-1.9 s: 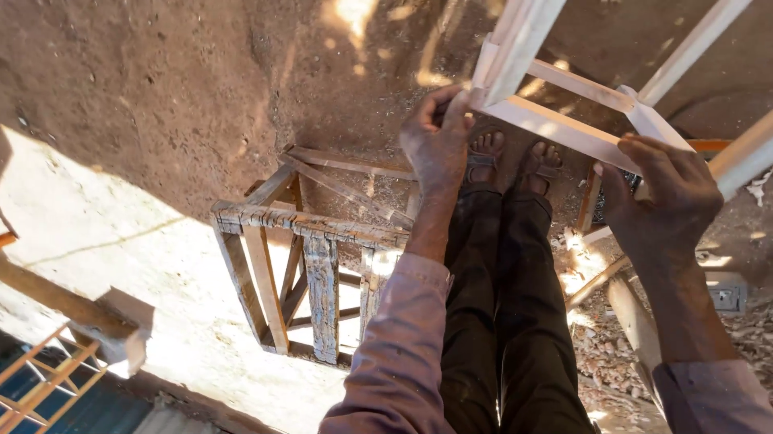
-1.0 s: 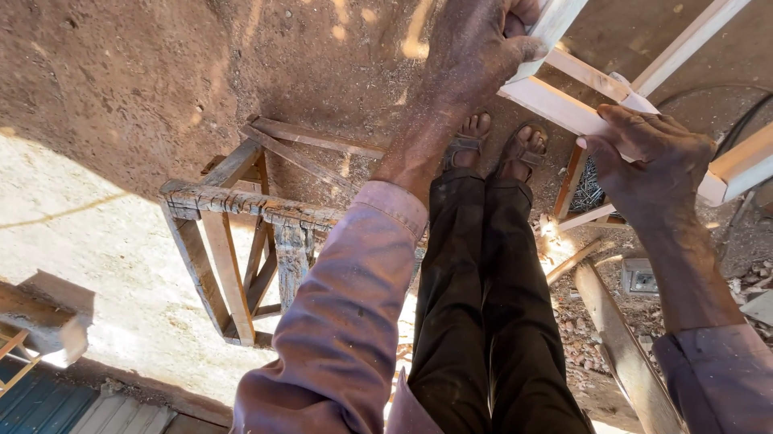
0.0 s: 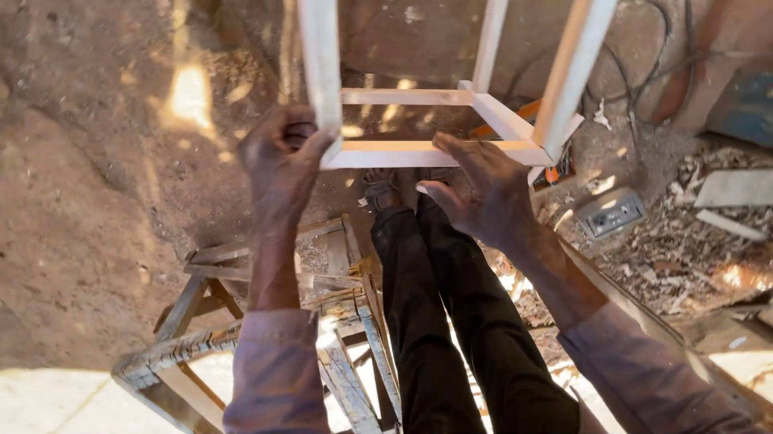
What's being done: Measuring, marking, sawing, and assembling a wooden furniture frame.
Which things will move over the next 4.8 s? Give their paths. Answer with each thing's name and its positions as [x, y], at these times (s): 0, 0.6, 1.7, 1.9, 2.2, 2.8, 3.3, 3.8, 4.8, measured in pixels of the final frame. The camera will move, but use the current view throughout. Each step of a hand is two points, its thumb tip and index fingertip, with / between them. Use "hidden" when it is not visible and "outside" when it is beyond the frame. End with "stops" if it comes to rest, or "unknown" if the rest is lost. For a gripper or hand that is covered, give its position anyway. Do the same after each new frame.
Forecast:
short mitred wooden strip: [435, 154] [462, 157] [491, 158] [498, 158] [490, 156] [472, 151] [461, 150] stops
left hand: [336, 127]/[313, 116] [527, 173]/[531, 143] [574, 160]/[553, 140] [576, 159]/[557, 140] [570, 176]/[554, 137] [329, 113]/[307, 120] [356, 93]/[322, 82] [352, 98]/[325, 91] [362, 98]/[325, 96]
right hand: [422, 185]/[435, 141] [567, 171]/[578, 155] [560, 161]/[569, 154] [562, 162]/[572, 154] [561, 166]/[568, 158] [463, 168]/[475, 141] [451, 158]/[454, 141] [453, 157]/[455, 143] [539, 176]/[553, 166]

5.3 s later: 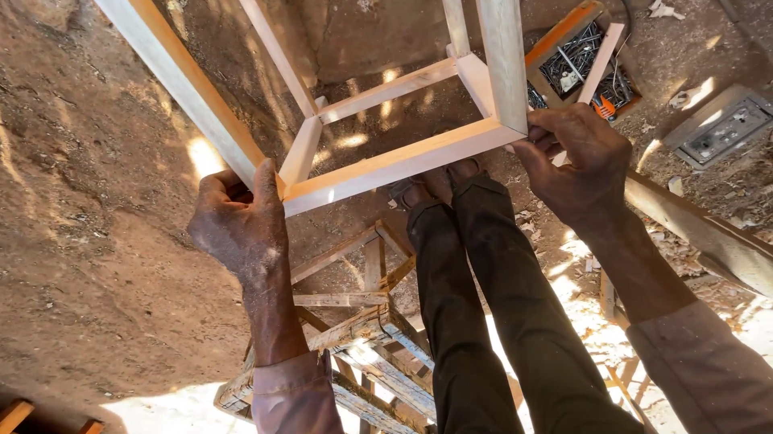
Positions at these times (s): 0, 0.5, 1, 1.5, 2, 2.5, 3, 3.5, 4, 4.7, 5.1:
short mitred wooden strip: [401, 166] [401, 166] [401, 173] [400, 174] [398, 172] [402, 165] [391, 204] [377, 183] [415, 158] [356, 315] [365, 231]
long mitred wooden strip: [502, 54] [502, 54] [494, 30] [490, 12] [499, 29] [500, 47] [508, 95] stops
left hand: [265, 160]/[244, 174] [327, 162]/[269, 159] [508, 147]/[493, 119] [506, 143]/[494, 120] [511, 139]/[499, 117] [500, 157]/[485, 120] [362, 211]/[345, 208] [420, 227]/[430, 227] [387, 183]/[392, 194] [315, 317]/[315, 287] [307, 242]/[317, 228]
right hand: [511, 142]/[530, 117] [532, 134]/[535, 117] [495, 94]/[536, 95] [492, 90]/[536, 98] [494, 86]/[545, 95] [514, 100]/[522, 98] [384, 199]/[382, 183] [402, 171]/[403, 159] [408, 177]/[420, 158] [415, 302]/[400, 269] [382, 226]/[368, 209]

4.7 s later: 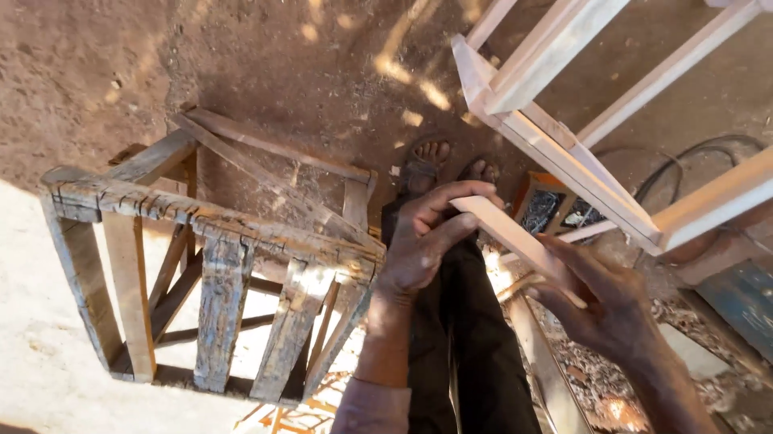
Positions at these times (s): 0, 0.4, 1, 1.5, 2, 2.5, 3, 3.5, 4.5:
short mitred wooden strip: [531, 251] [580, 189] [573, 159] [566, 156] [563, 154] [560, 150] [561, 147] [564, 149] [579, 159]
left hand: [479, 214]/[492, 187] [516, 139]/[504, 134] [520, 132]/[501, 120] [513, 130]/[468, 98] [509, 129]/[484, 96] [510, 126]/[485, 98] [509, 123]/[488, 102] [507, 125]/[493, 109] [513, 126]/[507, 118]
right hand: [545, 279]/[545, 241] [572, 197]/[592, 175] [569, 172]/[592, 157] [564, 172]/[588, 153] [564, 168]/[585, 158] [565, 171]/[593, 156] [567, 173]/[594, 157] [565, 172]/[593, 156] [573, 171]/[598, 154]

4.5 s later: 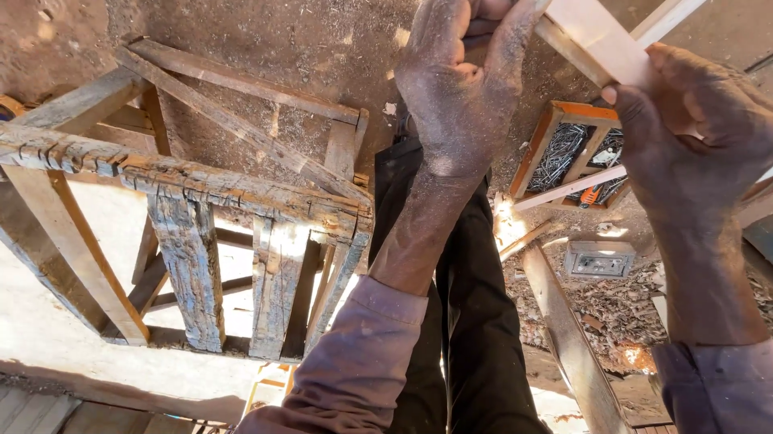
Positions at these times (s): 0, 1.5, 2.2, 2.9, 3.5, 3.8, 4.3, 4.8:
short mitred wooden strip: [628, 63] [637, 72] [644, 61] [630, 72] [616, 86] [612, 91] stops
left hand: [525, 7]/outside [505, 23]/[459, 58] [495, 24]/[493, 5] [500, 19]/outside [513, 8]/outside [495, 37]/[489, 15] outside outside
right hand: [615, 86]/[657, 56] [606, 94]/[645, 58] [621, 89]/[644, 54] [617, 104]/[650, 73] [614, 97]/[660, 47] [631, 160]/[681, 128] outside [756, 199]/[744, 200]

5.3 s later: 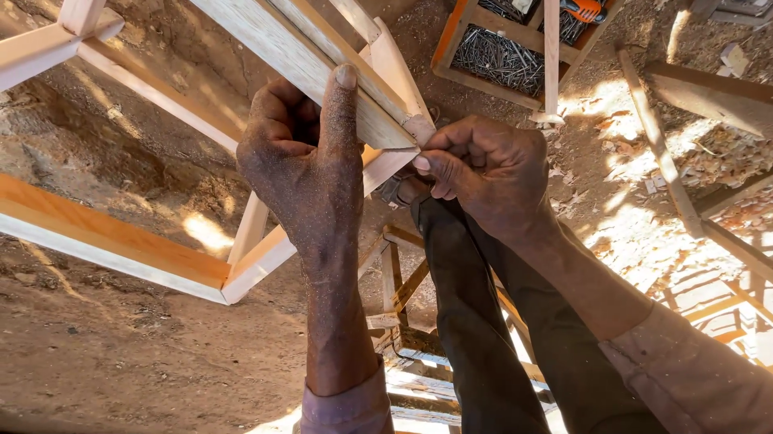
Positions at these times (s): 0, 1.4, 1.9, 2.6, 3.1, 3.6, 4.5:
short mitred wooden strip: [316, 222] [318, 223] [316, 222] [328, 216] [322, 227] [304, 233] [300, 240]
long mitred wooden strip: [284, 42] [292, 57] [289, 55] [223, 5] stops
left hand: [343, 72]/[321, 129] [347, 77]/[330, 149] [351, 82]/[333, 150] [399, 171]/[376, 153] [404, 173]/[374, 159] [398, 179]/[370, 163] outside/[186, 13]
right hand: [416, 160]/[427, 157] [417, 157]/[426, 158] [417, 157]/[432, 152] [422, 157]/[429, 156] [427, 160]/[432, 149] [456, 181]/[461, 164] [427, 142]/[447, 118]

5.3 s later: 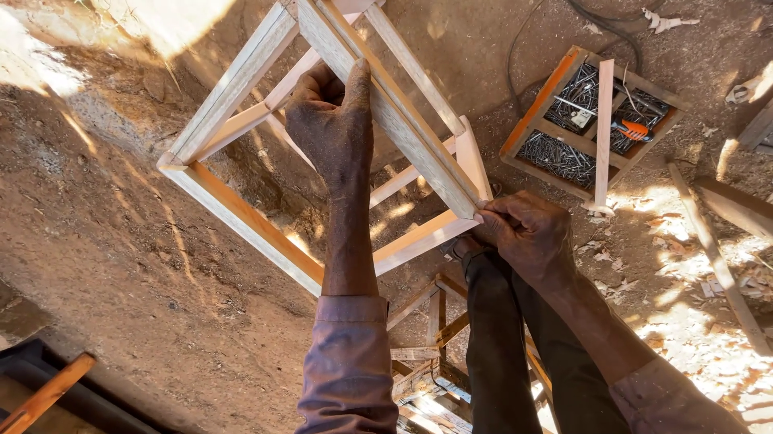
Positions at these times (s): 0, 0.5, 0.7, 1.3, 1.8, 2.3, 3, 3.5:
short mitred wooden strip: [401, 251] [401, 251] [400, 249] [399, 251] [399, 253] [398, 255] [406, 288] [406, 288]
long mitred wooden strip: [384, 111] [384, 111] [382, 112] [402, 139] stops
left hand: [364, 64]/[345, 59] [362, 65]/[346, 64] [362, 68]/[349, 64] [454, 229]/[425, 203] [453, 235]/[440, 217] [452, 234]/[438, 218] [508, 357]/[489, 327] [479, 414]/[450, 385]
right hand: [479, 215]/[486, 210] [479, 215]/[486, 210] [478, 214]/[485, 211] [481, 222]/[485, 209] [474, 217]/[479, 210] [477, 217]/[480, 208] [652, 428]/outside outside

